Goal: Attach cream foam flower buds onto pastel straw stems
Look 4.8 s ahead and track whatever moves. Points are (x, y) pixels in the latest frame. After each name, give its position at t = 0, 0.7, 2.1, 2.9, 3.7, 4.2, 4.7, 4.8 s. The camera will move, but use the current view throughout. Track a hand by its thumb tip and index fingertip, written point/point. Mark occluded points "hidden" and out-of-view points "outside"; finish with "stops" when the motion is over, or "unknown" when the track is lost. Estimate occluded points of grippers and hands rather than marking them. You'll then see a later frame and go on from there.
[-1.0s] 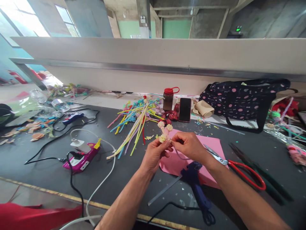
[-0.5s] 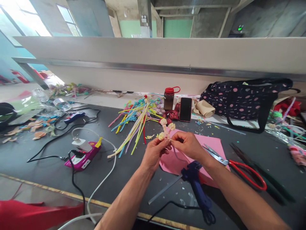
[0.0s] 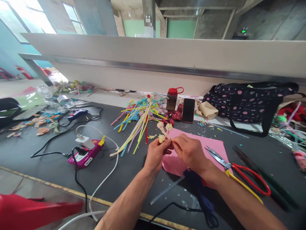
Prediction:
cream flower bud sprig with pink stems: (165, 134) (167, 136) (164, 138) (163, 137) (164, 137) (172, 135) (168, 135) (167, 136)
left hand: (171, 140)/(170, 141) (173, 143)/(173, 139) (172, 142)/(170, 142) (169, 143)/(167, 144) (170, 140)/(169, 140) (174, 145)/(173, 141) (165, 136)/(165, 134) (159, 132)/(163, 132)
right hand: (175, 144)/(174, 146) (176, 141)/(175, 144) (174, 143)/(172, 145) (171, 145)/(169, 146) (171, 143)/(171, 146) (180, 142)/(181, 143) (173, 143)/(175, 144) (175, 142)/(175, 144)

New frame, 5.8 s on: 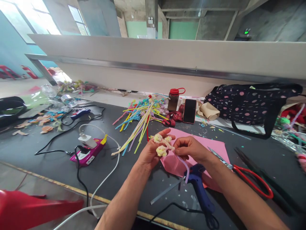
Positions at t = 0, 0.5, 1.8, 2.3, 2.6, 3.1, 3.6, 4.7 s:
cream flower bud sprig with pink stems: (166, 145) (172, 130) (168, 135) (170, 136) (168, 135) (166, 134) (168, 134) (166, 137)
left hand: (167, 144)/(170, 132) (173, 143)/(173, 138) (172, 142)/(172, 143) (172, 141)/(172, 142) (171, 140)/(170, 142) (171, 140)/(167, 143) (172, 142)/(170, 141) (172, 142)/(170, 143)
right hand: (174, 153)/(176, 153) (177, 139)/(178, 141) (173, 144)/(174, 145) (175, 143)/(176, 146) (173, 144)/(174, 147) (174, 143)/(171, 144) (173, 144)/(176, 148) (175, 144)/(171, 146)

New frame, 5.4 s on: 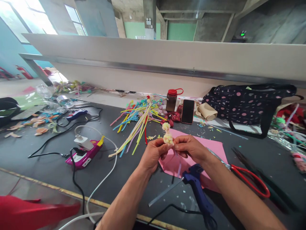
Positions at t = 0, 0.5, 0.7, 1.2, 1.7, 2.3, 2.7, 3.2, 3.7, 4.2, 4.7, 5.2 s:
cream flower bud sprig with pink stems: (169, 139) (172, 142) (172, 142) (170, 138) (167, 134) (167, 135) (166, 141) (166, 139) (162, 136) (166, 135) (174, 127) (173, 131)
left hand: (173, 146)/(171, 145) (173, 149)/(171, 149) (173, 150)/(172, 150) (173, 145)/(171, 145) (170, 141)/(169, 141) (172, 144)/(171, 140) (172, 149)/(172, 147) (172, 145)/(170, 148) (169, 141)/(167, 144) (173, 140)/(172, 141) (180, 134)/(180, 135) (179, 137)/(179, 137)
right hand: (175, 148)/(176, 150) (174, 152)/(172, 154) (175, 153)/(174, 155) (177, 146)/(174, 148) (173, 146)/(171, 149) (173, 144)/(173, 146) (174, 149)/(176, 150) (174, 147)/(175, 150) (173, 146)/(172, 150) (177, 142)/(175, 144) (183, 136)/(183, 137) (183, 139)/(183, 141)

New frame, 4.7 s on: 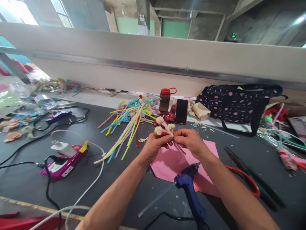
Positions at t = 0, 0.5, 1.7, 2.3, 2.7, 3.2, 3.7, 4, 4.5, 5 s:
cream flower bud sprig with pink stems: (166, 129) (165, 134) (159, 132) (164, 135) (165, 135) (163, 134) (163, 134) (160, 132) stops
left hand: (172, 137)/(173, 137) (171, 141)/(172, 140) (167, 137)/(166, 140) (172, 142)/(170, 143) (172, 143)/(170, 145) (172, 143)/(170, 146) (171, 142)/(172, 145) (169, 138)/(169, 143) (169, 138)/(167, 141) (168, 137)/(167, 139)
right hand: (176, 139)/(176, 140) (175, 142)/(175, 144) (172, 141)/(169, 143) (173, 142)/(175, 146) (173, 145)/(175, 147) (173, 147)/(174, 149) (174, 143)/(173, 146) (173, 142)/(173, 144) (172, 142)/(171, 144) (170, 143)/(167, 143)

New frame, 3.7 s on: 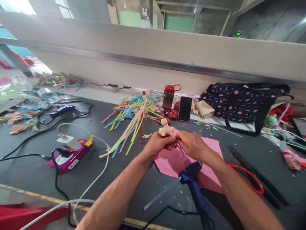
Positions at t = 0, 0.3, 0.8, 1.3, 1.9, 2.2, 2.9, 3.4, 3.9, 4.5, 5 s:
cream flower bud sprig with pink stems: (167, 130) (165, 129) (164, 129) (164, 127) (168, 124) (168, 122) (172, 123) (173, 123) (175, 126) (194, 160) (204, 161)
left hand: (176, 138)/(176, 141) (174, 135)/(174, 140) (174, 134)/(172, 137) (173, 133)/(172, 135) (174, 134)/(176, 133) (175, 134)/(176, 132) (171, 135)/(173, 137) (172, 136)/(173, 138) (168, 137)/(168, 140) (177, 150)/(177, 151) (187, 159)/(185, 161)
right hand: (178, 140)/(177, 143) (178, 138)/(177, 141) (176, 139)/(175, 141) (175, 140)/(172, 139) (177, 135)/(175, 134) (176, 136)/(174, 135) (175, 138)/(172, 137) (177, 137)/(176, 138) (174, 140)/(174, 141) (184, 148)/(183, 152) (191, 155)/(189, 155)

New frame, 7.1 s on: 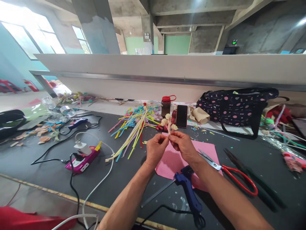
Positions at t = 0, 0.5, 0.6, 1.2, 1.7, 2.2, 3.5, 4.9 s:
cream flower bud sprig with pink stems: (169, 126) (160, 139) (157, 143) (160, 137) (159, 139) (163, 139) (158, 141) (159, 139)
left hand: (169, 139)/(168, 142) (163, 149)/(164, 148) (163, 154)/(163, 153) (168, 146)/(167, 147) (166, 143)/(165, 144) (166, 145)/(163, 144) (164, 148)/(164, 147) (164, 150)/(165, 150)
right hand: (170, 136)/(171, 138) (164, 150)/(167, 154) (162, 155)/(166, 157) (168, 149)/(169, 150) (168, 144)/(167, 146) (165, 147)/(166, 150) (165, 149)/(166, 152) (165, 153)/(167, 156)

